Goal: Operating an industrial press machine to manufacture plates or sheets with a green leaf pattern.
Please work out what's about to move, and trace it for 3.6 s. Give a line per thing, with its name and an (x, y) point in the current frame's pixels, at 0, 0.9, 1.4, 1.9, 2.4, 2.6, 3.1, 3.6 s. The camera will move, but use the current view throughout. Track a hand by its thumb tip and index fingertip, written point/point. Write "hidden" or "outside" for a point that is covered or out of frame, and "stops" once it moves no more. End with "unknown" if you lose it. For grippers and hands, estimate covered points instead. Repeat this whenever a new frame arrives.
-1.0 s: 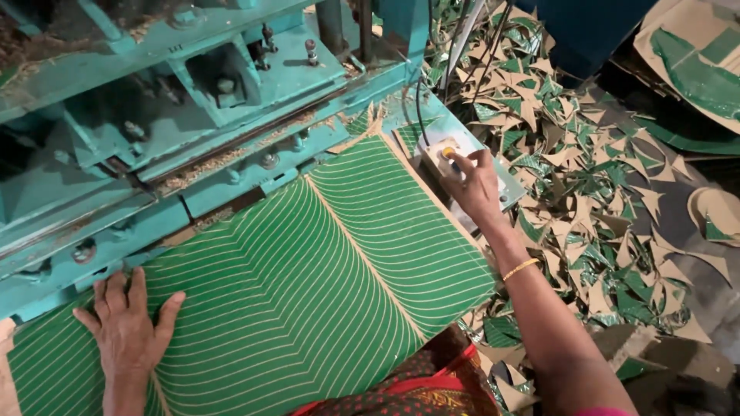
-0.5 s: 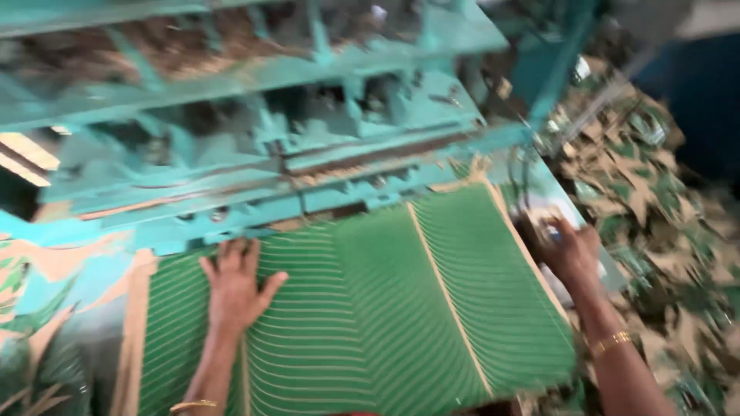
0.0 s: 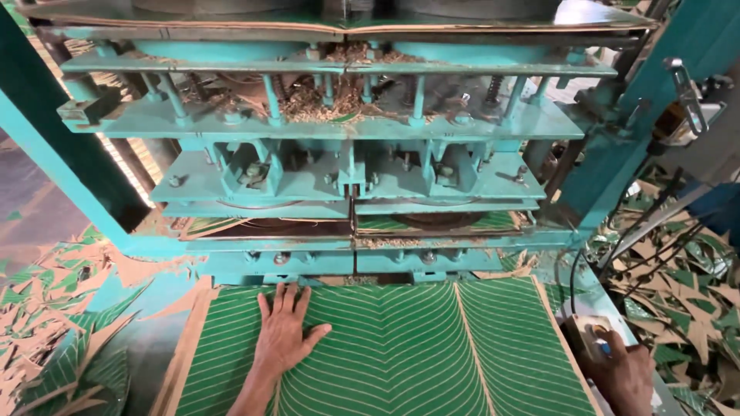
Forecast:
green leaf-patterned sheet: (382, 352) (382, 352) (382, 352) (412, 394) (403, 384) (401, 385) (413, 381) (398, 378)
green die-cut sheet offcut: (439, 223) (439, 223) (439, 223) (439, 223) (439, 223) (439, 223) (439, 223) (427, 212)
left hand: (330, 324)/(306, 285) (326, 317)/(304, 279) (380, 298)/(369, 267) (201, 381)/(181, 370) (172, 387)/(166, 386) (167, 397)/(167, 382) (254, 339)/(239, 309) (366, 228)/(370, 211)
right hand: (581, 358)/(601, 330) (578, 350)/(594, 325) outside outside outside outside outside outside

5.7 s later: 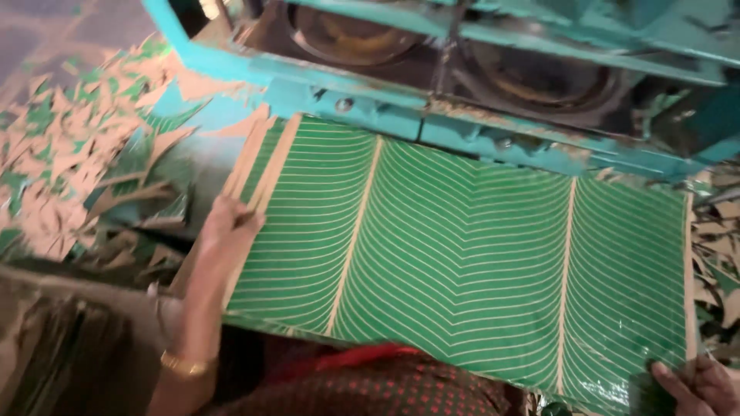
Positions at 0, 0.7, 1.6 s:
green leaf-patterned sheet: (462, 260) (436, 203) (459, 80)
left hand: (258, 216)/(245, 211) (225, 232)/(221, 217) (269, 49)/(263, 43)

